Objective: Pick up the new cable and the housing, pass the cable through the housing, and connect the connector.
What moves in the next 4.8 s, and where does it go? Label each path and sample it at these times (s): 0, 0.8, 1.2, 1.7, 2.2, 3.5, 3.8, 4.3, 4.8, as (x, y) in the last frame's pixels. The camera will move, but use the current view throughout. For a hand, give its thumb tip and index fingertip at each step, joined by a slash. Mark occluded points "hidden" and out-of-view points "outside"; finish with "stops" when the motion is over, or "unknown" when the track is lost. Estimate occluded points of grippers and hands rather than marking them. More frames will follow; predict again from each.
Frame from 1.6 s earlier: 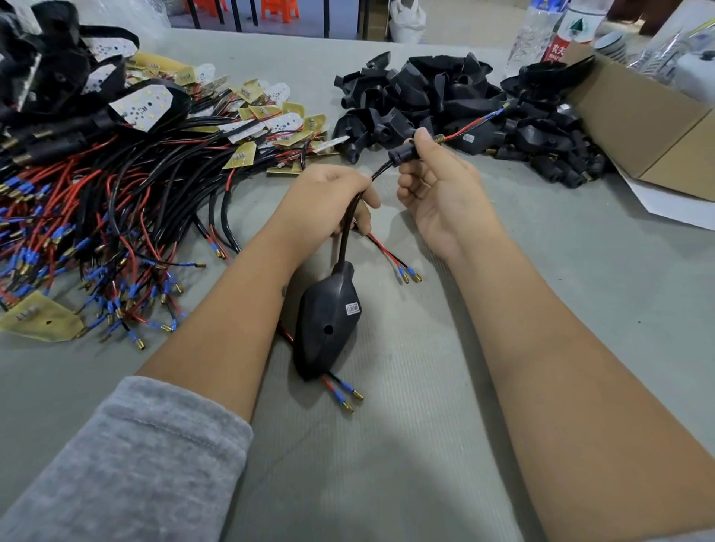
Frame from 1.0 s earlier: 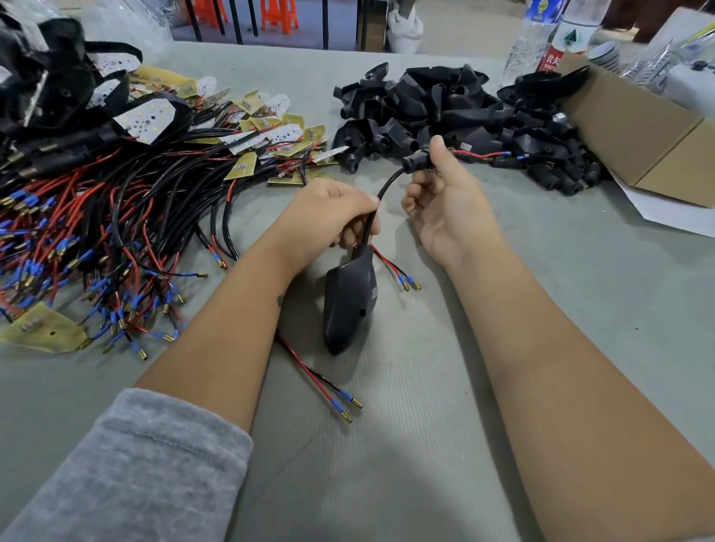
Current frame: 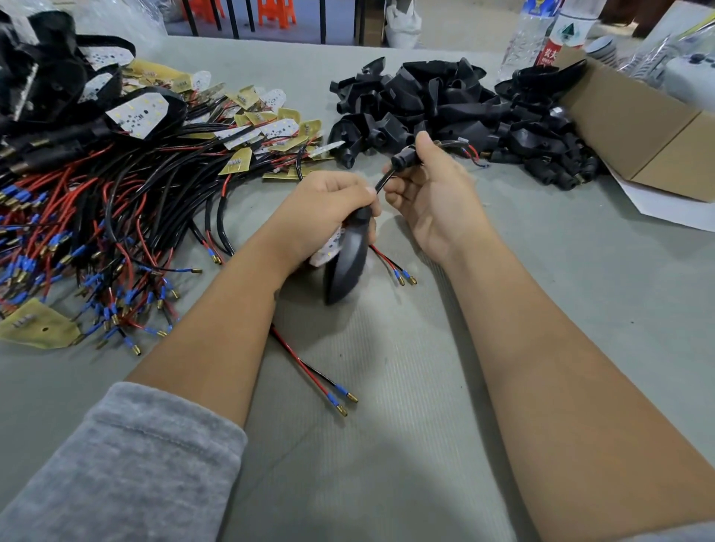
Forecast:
black lamp housing with LED board, stem and cable: (350, 251) (342, 191) (337, 180) (343, 183) (349, 181) (355, 163) (355, 165) (329, 156) (322, 161)
left hand: (369, 194)/(375, 220) (328, 160)/(350, 157) (330, 154)/(332, 151) (336, 159)/(334, 153) (343, 158)/(335, 154) (326, 155)/(331, 162) (323, 153)/(310, 148) (296, 150)/(305, 147) (291, 152)/(297, 149)
right hand: (414, 138)/(401, 157) (426, 134)/(418, 121) (407, 146)/(395, 145) (370, 172)/(373, 145) (367, 177)/(387, 159) (386, 165)/(409, 154) (383, 167)/(403, 153) (444, 146)/(414, 150) (419, 158)/(419, 151)

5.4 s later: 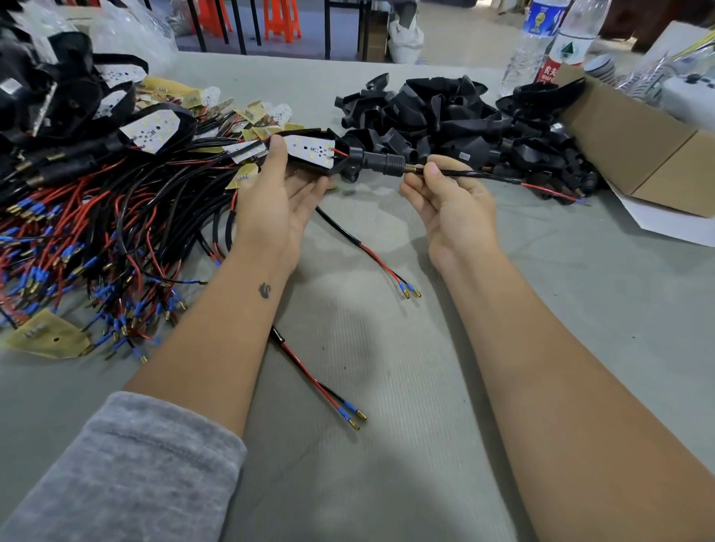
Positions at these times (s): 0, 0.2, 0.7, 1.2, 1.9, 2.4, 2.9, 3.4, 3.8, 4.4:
black lamp housing with LED board, stem and cable: (318, 152) (302, 152) (274, 129) (289, 127) (415, 191) (424, 164) (426, 158) (430, 168) (431, 171) (470, 170)
left hand: (280, 138)/(302, 145) (328, 163)/(347, 173) (322, 162)/(329, 163) (302, 167)/(315, 154) (381, 213)/(406, 203) (364, 201)/(390, 199) (371, 197)/(390, 190) (368, 197)/(388, 192) (369, 196)/(390, 193) (342, 211)/(366, 203)
right hand: (425, 173)/(426, 164) (405, 173)/(412, 163) (356, 212)/(348, 196) (359, 209)/(342, 176) (431, 155)/(441, 175) (435, 175)/(438, 166) (422, 167)/(436, 167) (435, 166)/(448, 129) (440, 162)/(433, 155) (477, 171)/(482, 169)

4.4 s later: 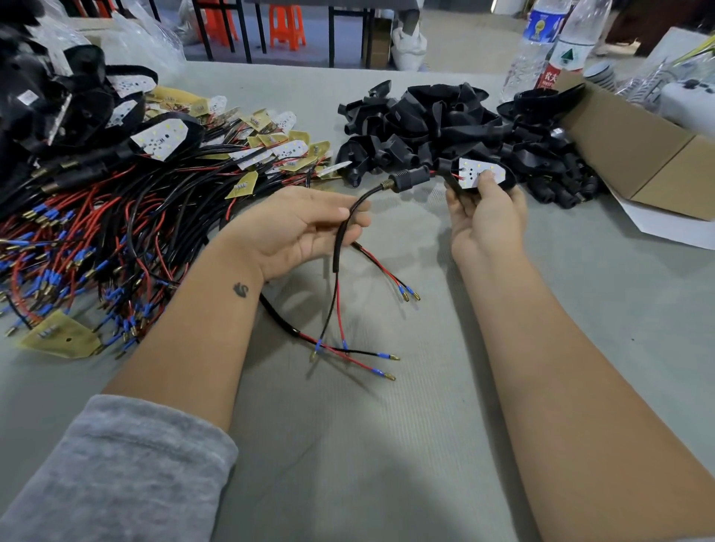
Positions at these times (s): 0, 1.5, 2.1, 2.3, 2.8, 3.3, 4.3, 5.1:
black lamp housing with LED board, stem and cable: (469, 175) (477, 175) (474, 180) (462, 180) (471, 180) (469, 179) (231, 121) (140, 119)
red and black cable with LED board: (357, 246) (357, 246) (357, 246) (357, 246) (357, 246) (357, 246) (357, 246) (285, 225)
left hand: (344, 215)/(368, 208) (310, 195)/(310, 201) (303, 189)/(310, 210) (294, 186)/(302, 208) (301, 190)/(301, 207) (317, 192)/(320, 205) outside (210, 145)/(234, 145)
right hand: (477, 176)/(482, 174) (485, 178)/(493, 173) (485, 176)/(489, 159) (475, 176)/(476, 161) (484, 182)/(496, 169) (482, 181)/(495, 169) (224, 111)/(226, 116) (326, 243)/(338, 236)

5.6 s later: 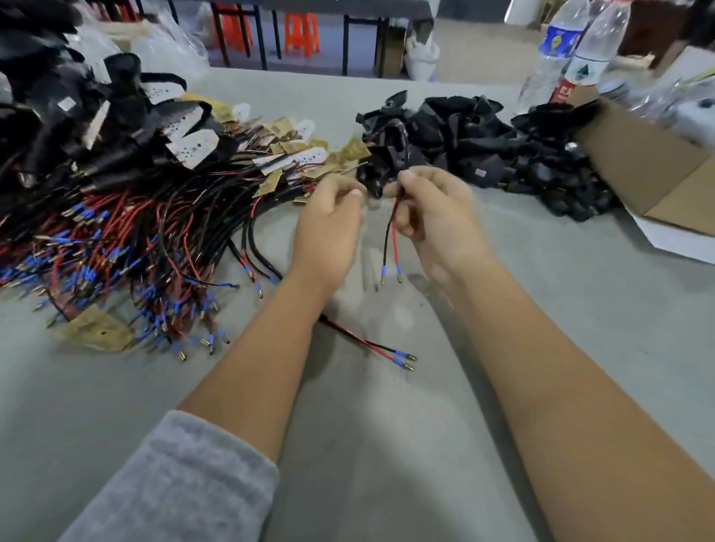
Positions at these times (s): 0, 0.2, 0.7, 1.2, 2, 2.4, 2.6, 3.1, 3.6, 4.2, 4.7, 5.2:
red and black cable with LED board: (402, 151) (441, 142) (486, 173) (361, 110) (377, 125) (451, 172) (453, 169) (491, 165) (479, 183) (484, 191) (481, 208) (475, 212)
black plastic lamp housing: hidden hidden hidden hidden (430, 176) (414, 208) (403, 203) (394, 195) (394, 195) (368, 206) (373, 214) (374, 208)
left hand: (353, 194)/(366, 193) (388, 206)/(407, 218) (386, 214)/(399, 229) (318, 184)/(334, 191) (339, 180)/(351, 180) (394, 210)/(412, 206) (380, 211)/(392, 211) (393, 231)/(396, 243) (381, 223)/(382, 216) (370, 222)/(347, 173) (350, 226)/(357, 200) (362, 220)/(368, 194)
right hand: (403, 181)/(400, 184) (419, 174)/(424, 169) (453, 181)/(452, 185) (466, 151)/(459, 104) (414, 199)/(444, 156) (403, 210)/(408, 194) (407, 216)/(403, 179) (466, 147)/(440, 159) (416, 186)/(406, 210) (416, 182)/(395, 201) (414, 196)/(409, 191) (400, 198)/(399, 189)

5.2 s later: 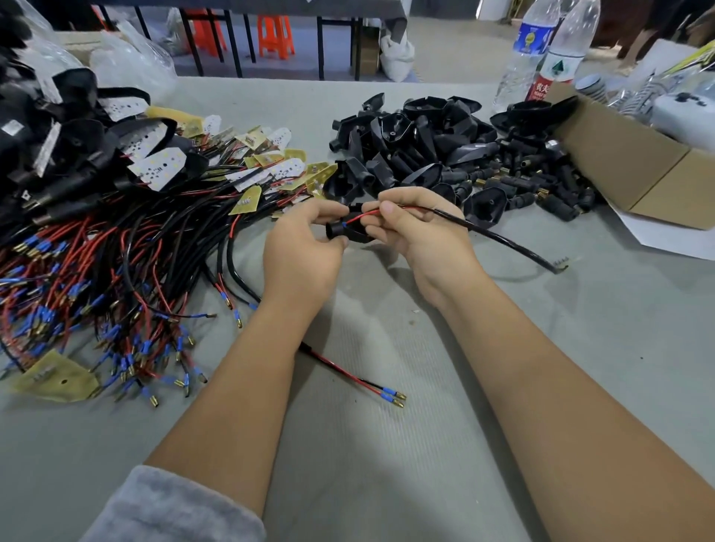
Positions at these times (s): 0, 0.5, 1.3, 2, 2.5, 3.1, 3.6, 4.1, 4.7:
red and black cable with LED board: (460, 221) (460, 215) (434, 212) (428, 212) (391, 204) (323, 197) (313, 211) (282, 206) (302, 205)
black plastic lamp housing: (354, 227) (364, 214) (362, 213) (362, 211) (361, 209) (364, 205) (374, 212) (361, 217) (381, 220)
left hand: (343, 235)/(348, 209) (338, 210)/(299, 182) (300, 188)/(331, 183) (329, 203)/(353, 191) (301, 191)/(326, 173) (302, 190)/(326, 182) (338, 201)/(361, 196) (294, 189)/(322, 187) (344, 202)/(359, 197)
right hand: (382, 210)/(381, 202) (366, 220)/(371, 218) (376, 208)/(377, 207) (381, 203)/(364, 210) (387, 197)/(386, 206) (401, 188)/(402, 195) (374, 212)/(380, 216) (363, 248)/(385, 250) (371, 254)/(398, 262)

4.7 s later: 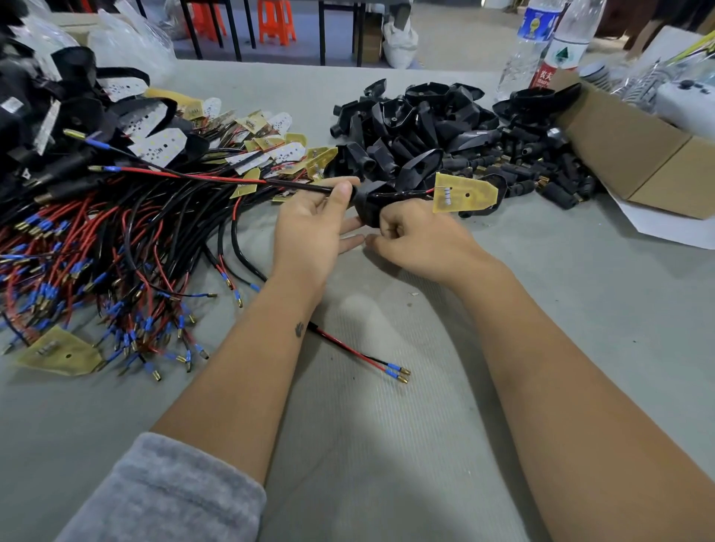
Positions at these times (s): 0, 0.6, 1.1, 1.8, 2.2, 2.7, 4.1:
red and black cable with LED board: (302, 187) (262, 186) (263, 191) (291, 182) (292, 183) (279, 174) (365, 168)
black plastic lamp housing: (380, 201) (335, 174) (346, 183) (371, 217) (371, 215) (373, 210) (378, 290)
left hand: (343, 185)/(359, 180) (280, 174)/(298, 166) (290, 178)/(308, 171) (355, 197)/(352, 179) (357, 207)/(354, 182) (349, 195)/(341, 168) (387, 213)/(401, 237)
right hand: (370, 238)/(396, 245) (390, 214)/(392, 217) (421, 179)/(415, 176) (378, 210)/(379, 199) (377, 206)/(380, 206) (362, 204)/(370, 219) (377, 187)/(369, 200)

